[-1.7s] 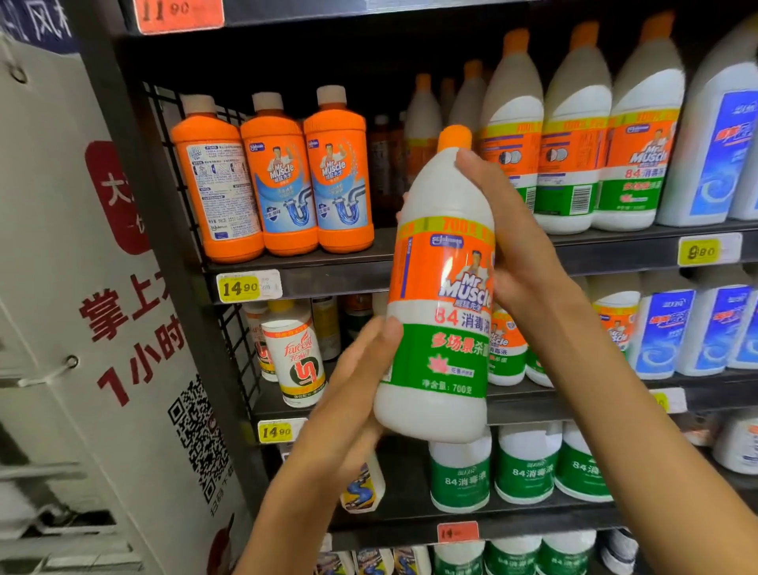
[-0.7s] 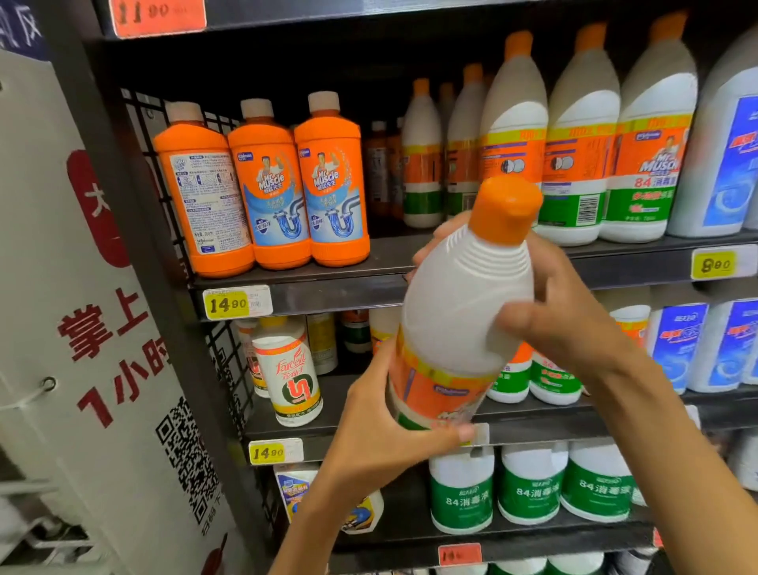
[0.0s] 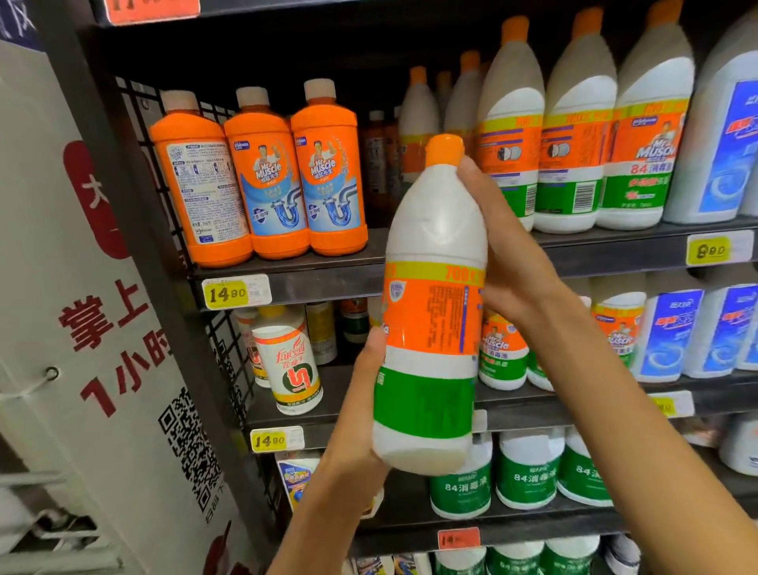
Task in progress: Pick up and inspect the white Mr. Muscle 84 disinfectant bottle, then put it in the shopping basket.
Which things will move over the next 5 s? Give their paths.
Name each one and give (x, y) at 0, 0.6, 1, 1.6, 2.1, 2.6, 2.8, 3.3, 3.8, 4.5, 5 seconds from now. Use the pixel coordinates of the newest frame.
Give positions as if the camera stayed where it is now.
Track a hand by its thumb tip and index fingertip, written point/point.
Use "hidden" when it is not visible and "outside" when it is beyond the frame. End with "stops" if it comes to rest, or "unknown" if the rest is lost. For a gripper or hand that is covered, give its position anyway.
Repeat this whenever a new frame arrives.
white Mr. Muscle disinfectant bottle: (432, 308) (440, 292) (441, 299) (443, 271) (433, 144) (433, 138) (438, 143) (442, 143) (438, 144) (446, 141) (453, 142)
white Mr. Muscle disinfectant bottle: (510, 130) (510, 130) (510, 130) (510, 130) (510, 130) (510, 130) (510, 130) (510, 130) (510, 130) (505, 144) (561, 118)
left hand: (389, 332)/(441, 328) (443, 318)/(458, 316) (397, 319)/(436, 314) (407, 291)/(454, 281) (428, 206)/(391, 176) (460, 238)/(398, 176) (470, 235)/(404, 174) (467, 216)/(404, 162) (466, 223)/(412, 161) (471, 189)/(418, 138) (482, 177)/(434, 149)
right hand: (453, 165)/(416, 183) (459, 155)/(419, 178) (451, 172)/(426, 192) (454, 154)/(429, 165) (434, 53)/(429, 54) (425, 61)/(420, 52) (425, 53)/(416, 58) (431, 41)/(432, 65) (418, 108)/(455, 83) (480, 94)/(520, 75) (525, 98)/(564, 38)

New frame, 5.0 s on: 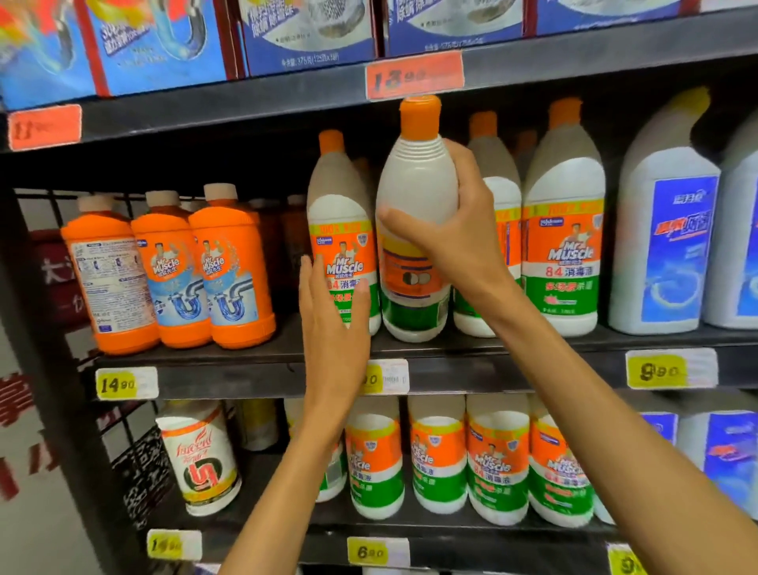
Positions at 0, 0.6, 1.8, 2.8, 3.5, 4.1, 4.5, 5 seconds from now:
white Mr. Muscle disinfectant bottle: (417, 228) (440, 375) (419, 380) outside hidden hidden hidden hidden
left hand: (362, 279)/(319, 247) (419, 428)/(476, 406) (395, 411)/(420, 403) outside unknown
right hand: (381, 207)/(424, 146) (475, 197)/(410, 223) (405, 245)/(399, 263) outside unknown

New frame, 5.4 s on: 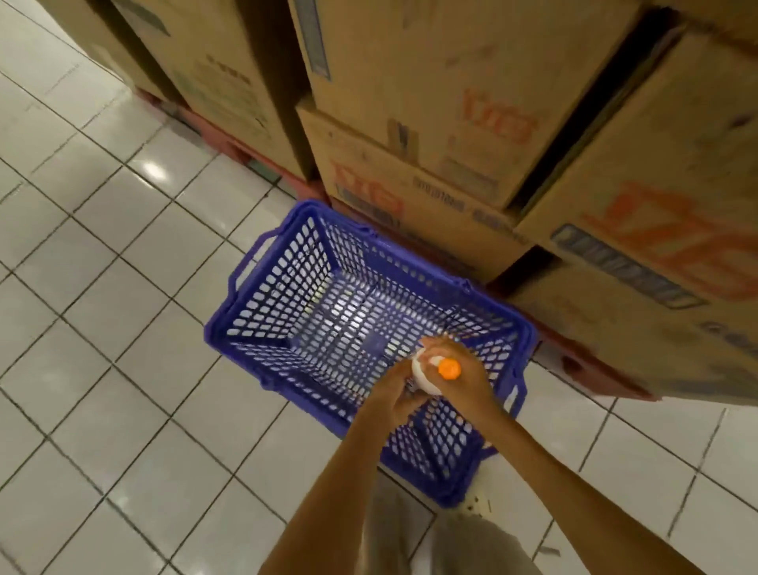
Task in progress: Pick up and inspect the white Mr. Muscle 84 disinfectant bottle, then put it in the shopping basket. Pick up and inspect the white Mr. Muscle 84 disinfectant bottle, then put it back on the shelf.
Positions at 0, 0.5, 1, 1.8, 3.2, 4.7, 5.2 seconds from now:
white Mr. Muscle disinfectant bottle: (434, 371) (436, 356) hidden hidden hidden hidden hidden
right hand: (421, 368)/(421, 362) (426, 366)/(430, 344) unknown

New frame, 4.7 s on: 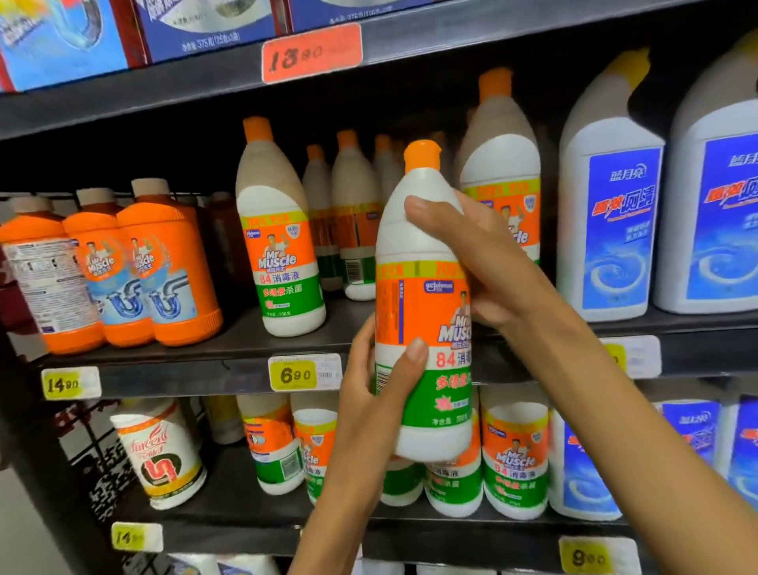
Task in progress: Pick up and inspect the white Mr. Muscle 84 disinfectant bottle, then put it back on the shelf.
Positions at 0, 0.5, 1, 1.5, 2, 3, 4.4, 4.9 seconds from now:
white Mr. Muscle disinfectant bottle: (425, 308) (448, 327) (455, 329) (472, 351) (467, 389) (470, 385) (465, 393) (471, 366)
left hand: (439, 351)/(415, 308) (423, 378)/(465, 358) (443, 412)/(463, 373) (418, 407)/(457, 385) (433, 432)/(503, 404) (427, 418)/(516, 425) (420, 407)/(537, 443) (481, 432)/(491, 391)
right hand: (401, 210)/(395, 197) (450, 193)/(415, 199) (457, 200)/(443, 220) (460, 225)/(439, 233) (455, 229)/(442, 250) (467, 231)/(436, 242) (459, 227)/(426, 242) (454, 213)/(439, 249)

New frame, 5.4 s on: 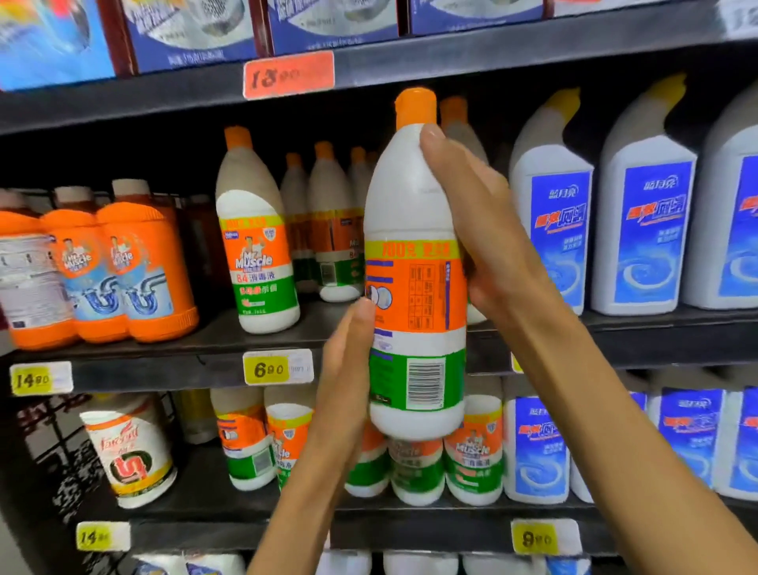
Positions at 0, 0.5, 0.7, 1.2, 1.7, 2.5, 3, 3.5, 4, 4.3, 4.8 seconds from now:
white Mr. Muscle disinfectant bottle: (416, 270) (387, 222) (381, 223) (362, 228) (362, 218) (370, 224) (377, 225) (375, 226) (378, 225) (369, 227) (369, 227)
white Mr. Muscle disinfectant bottle: (469, 148) (469, 148) (469, 148) (469, 148) (469, 148) (469, 148) (469, 148) (469, 148) (469, 148) (469, 148) (454, 214)
left hand: (381, 299)/(413, 292) (410, 262)/(372, 241) (402, 272)/(369, 244) (398, 288)/(332, 242) (396, 255)/(319, 220) (403, 282)/(346, 238) (380, 288)/(333, 249) (372, 287)/(342, 252) (402, 285)/(354, 261) (397, 269)/(328, 229) (485, 293)/(433, 253)
right hand: (421, 138)/(398, 145) (372, 128)/(378, 114) (360, 132)/(365, 118) (348, 127)/(334, 135) (366, 102)/(356, 130) (348, 158)/(368, 175) (349, 179)/(386, 178) (348, 182)/(382, 174) (353, 168)/(374, 183) (425, 161)/(448, 125) (434, 152)/(467, 162)

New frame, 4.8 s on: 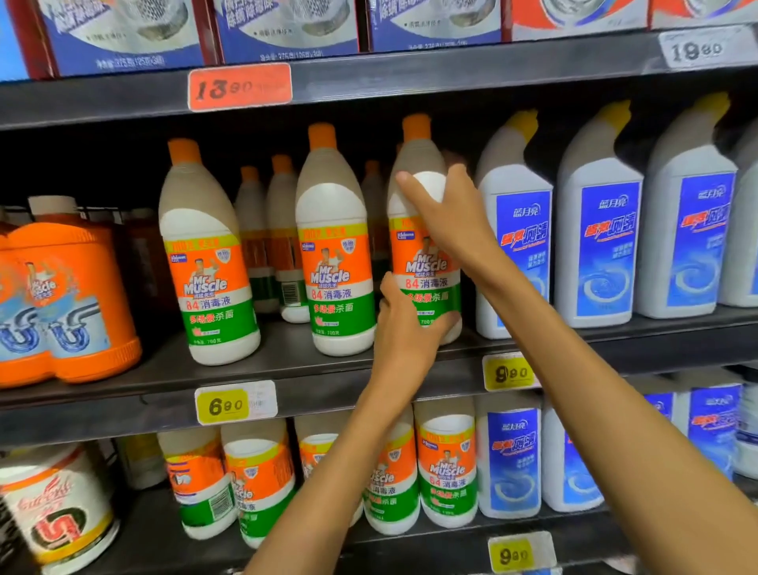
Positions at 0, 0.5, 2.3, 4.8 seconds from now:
white Mr. Muscle disinfectant bottle: (424, 237) (469, 261) outside hidden
left hand: (456, 313)/(402, 273) (482, 358)/(448, 309) outside unknown
right hand: (400, 171)/(432, 181) (452, 155)/(432, 167) (502, 437)/(461, 443) unknown

